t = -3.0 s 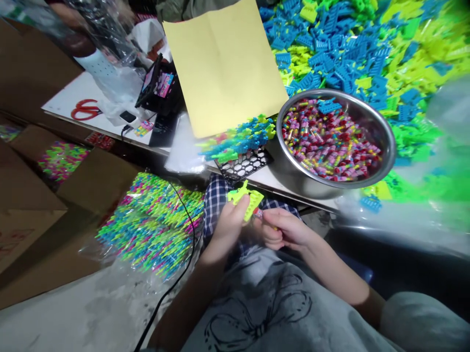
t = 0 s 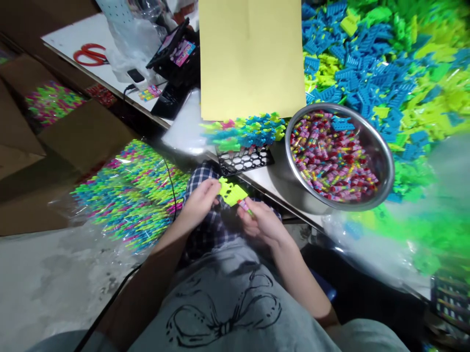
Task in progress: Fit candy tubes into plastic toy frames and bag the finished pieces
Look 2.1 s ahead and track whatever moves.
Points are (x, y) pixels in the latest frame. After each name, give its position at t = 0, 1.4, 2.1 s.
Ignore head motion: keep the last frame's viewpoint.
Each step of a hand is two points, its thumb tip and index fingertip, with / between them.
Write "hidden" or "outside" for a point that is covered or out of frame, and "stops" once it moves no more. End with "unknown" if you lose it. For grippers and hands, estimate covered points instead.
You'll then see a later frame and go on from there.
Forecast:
yellow plastic toy frame: (232, 193) (220, 154) (222, 158)
left hand: (223, 184)/(226, 191) (222, 188)/(225, 175) (225, 193)/(229, 182)
right hand: (247, 197)/(242, 215) (218, 160)/(217, 166) (219, 162)/(218, 169)

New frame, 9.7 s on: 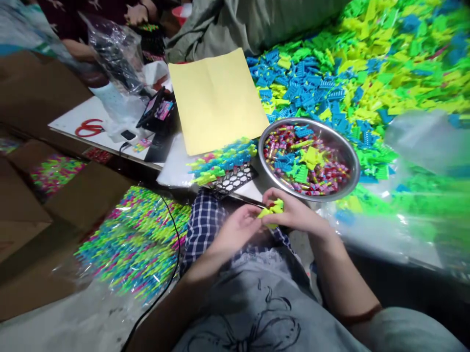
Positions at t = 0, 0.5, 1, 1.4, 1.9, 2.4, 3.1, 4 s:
yellow plastic toy frame: (272, 210) (244, 214) (230, 215) (226, 220) (233, 222) (232, 223) (235, 221) (217, 227)
pink candy tube with red cap: hidden (258, 204) (243, 221) (239, 224) (260, 219) (254, 217) (256, 211) (241, 234)
left hand: (264, 219)/(263, 212) (238, 213)/(239, 207) (197, 206)/(221, 191) (221, 206)/(216, 198) (226, 205)/(220, 200) (224, 204)/(223, 200) (236, 224)/(222, 198) (201, 210)/(211, 198)
right hand: (265, 223)/(267, 204) (247, 215)/(248, 202) (232, 226)/(231, 220) (237, 234)/(232, 216) (251, 225)/(252, 216) (249, 218)/(248, 217) (253, 212)/(252, 213) (234, 236)/(238, 233)

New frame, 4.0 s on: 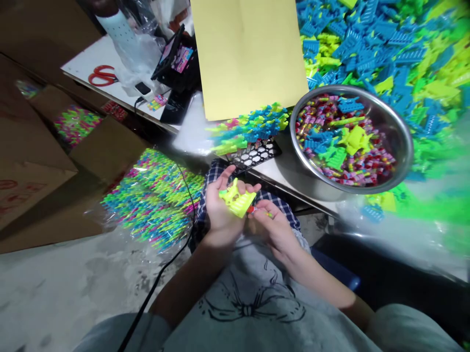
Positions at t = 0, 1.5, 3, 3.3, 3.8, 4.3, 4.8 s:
yellow plastic toy frame: (237, 199) (245, 199) (227, 197) (230, 195) (230, 193) (236, 199) (240, 199)
pink candy tube with red cap: (261, 211) (255, 213) (239, 211) (242, 210) (243, 211) (247, 210) (251, 215)
left hand: (222, 179)/(234, 168) (234, 171)/(241, 168) (226, 187)/(234, 166) (226, 184)/(235, 166) (223, 178)/(231, 167) (237, 186)/(241, 169) (243, 187)/(247, 170)
right hand: (254, 212)/(257, 209) (253, 219)/(244, 210) (232, 217)/(228, 209) (238, 215)/(232, 205) (245, 212)/(241, 211) (249, 209)/(243, 219) (246, 220)/(238, 215)

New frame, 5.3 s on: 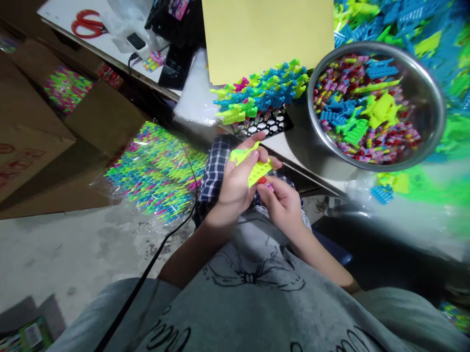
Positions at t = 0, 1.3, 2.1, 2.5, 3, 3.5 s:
yellow plastic toy frame: (253, 165) (257, 155) (287, 126) (287, 115) (296, 136) (289, 116)
pink candy tube with red cap: (267, 184) (268, 178) hidden hidden (312, 141) hidden
left hand: (260, 150)/(260, 130) (244, 156)/(239, 139) (217, 172)/(222, 177) (214, 170)/(219, 175) stops
right hand: (259, 189)/(251, 184) (267, 169)/(267, 188) (280, 130)/(277, 123) (276, 127)/(279, 123) (278, 122)/(283, 115) (276, 120)/(276, 123)

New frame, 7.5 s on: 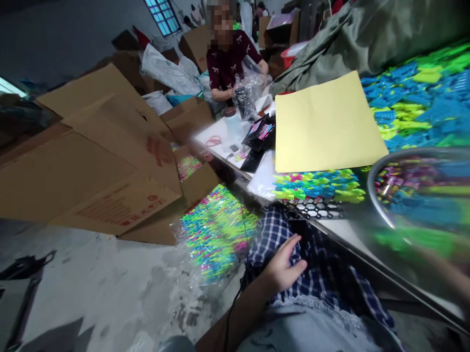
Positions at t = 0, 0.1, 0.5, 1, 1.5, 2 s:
green plastic toy frame: hidden (354, 245) (318, 243) (311, 244) (295, 242) (294, 237)
pink candy tube with red cap: hidden hidden (342, 243) (344, 248) (325, 261) (324, 253)
left hand: (304, 261)/(299, 236) (315, 261)/(311, 235) (324, 248)/(311, 233) (313, 245)/(302, 233) (305, 246)/(293, 233) (304, 241)/(290, 227)

